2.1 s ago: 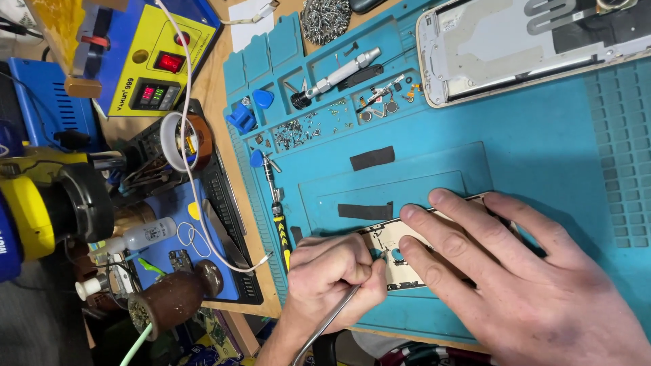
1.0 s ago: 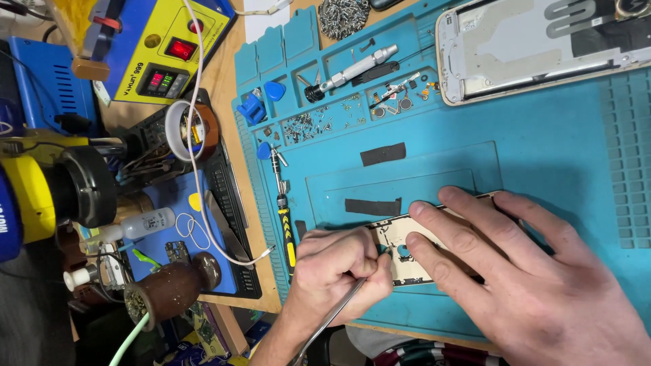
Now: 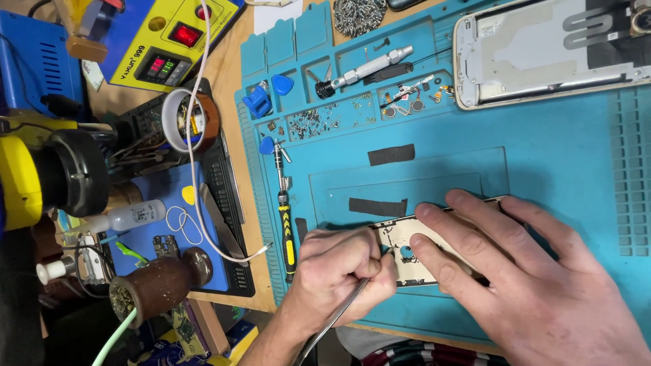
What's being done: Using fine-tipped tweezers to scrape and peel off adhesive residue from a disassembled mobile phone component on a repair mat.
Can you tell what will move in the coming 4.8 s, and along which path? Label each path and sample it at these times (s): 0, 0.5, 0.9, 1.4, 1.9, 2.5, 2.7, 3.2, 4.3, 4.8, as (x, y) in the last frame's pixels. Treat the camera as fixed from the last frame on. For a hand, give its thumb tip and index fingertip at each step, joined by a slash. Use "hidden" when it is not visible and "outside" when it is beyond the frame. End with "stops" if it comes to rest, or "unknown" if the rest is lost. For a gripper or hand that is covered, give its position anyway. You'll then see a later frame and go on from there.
gold phone back cover: (449, 242) (449, 243) (448, 244) (447, 248) (449, 248) (448, 248) (448, 249) (449, 249) (345, 275) (338, 269)
thin metal tweezers: (341, 309) (338, 310) (338, 311) (338, 317) (338, 318) (338, 320) (337, 320) (339, 318) (330, 331) (325, 323)
left hand: (389, 249)/(351, 276) (391, 248)/(352, 276) (390, 248)/(349, 280) (388, 254)/(348, 283) (385, 253)/(345, 283) (388, 256)/(345, 285) (387, 255)/(344, 284) (386, 250)/(346, 283) outside/(334, 335) (316, 344)/(330, 333)
right hand: (433, 313)/(419, 236) (437, 313)/(419, 238) (422, 330)/(416, 240) (459, 287)/(417, 244) (464, 283)/(417, 246) (464, 279)/(415, 245) (469, 276)/(415, 246) (462, 269)/(415, 246) (340, 282)/(335, 271) (339, 275)/(346, 260)

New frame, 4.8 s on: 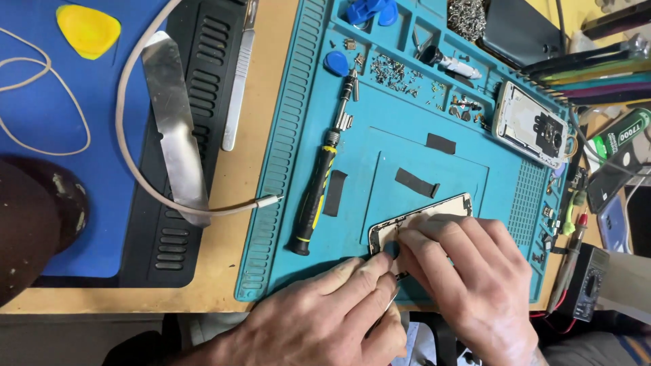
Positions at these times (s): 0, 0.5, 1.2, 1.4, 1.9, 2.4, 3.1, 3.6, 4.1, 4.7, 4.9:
gold phone back cover: (422, 236) (419, 232) (418, 235) (418, 236) (412, 232) (418, 235) (425, 236) (430, 238) (445, 246) (464, 260) (469, 271)
thin metal tweezers: (390, 300) (390, 295) (387, 295) (388, 294) (385, 291) (389, 291) (391, 292) (398, 299) (399, 304) (413, 334) (418, 346)
left hand: (397, 325)/(384, 313) (389, 314)/(377, 311) (386, 310)/(372, 313) (385, 310)/(371, 313) (383, 301)/(368, 312) (392, 309)/(370, 315) (394, 313)/(377, 313) (409, 317)/(390, 312) (413, 324)/(390, 316) (438, 364)/(416, 331) outside/(418, 355)
right hand: (401, 245)/(406, 230) (395, 236)/(408, 232) (405, 244)/(405, 233) (400, 249)/(404, 231) (396, 230)/(406, 233) (456, 228)/(459, 244) (430, 234)/(423, 249) (431, 254)/(438, 237) (486, 226)/(501, 235) (463, 248)/(478, 219) (507, 280)/(491, 269)

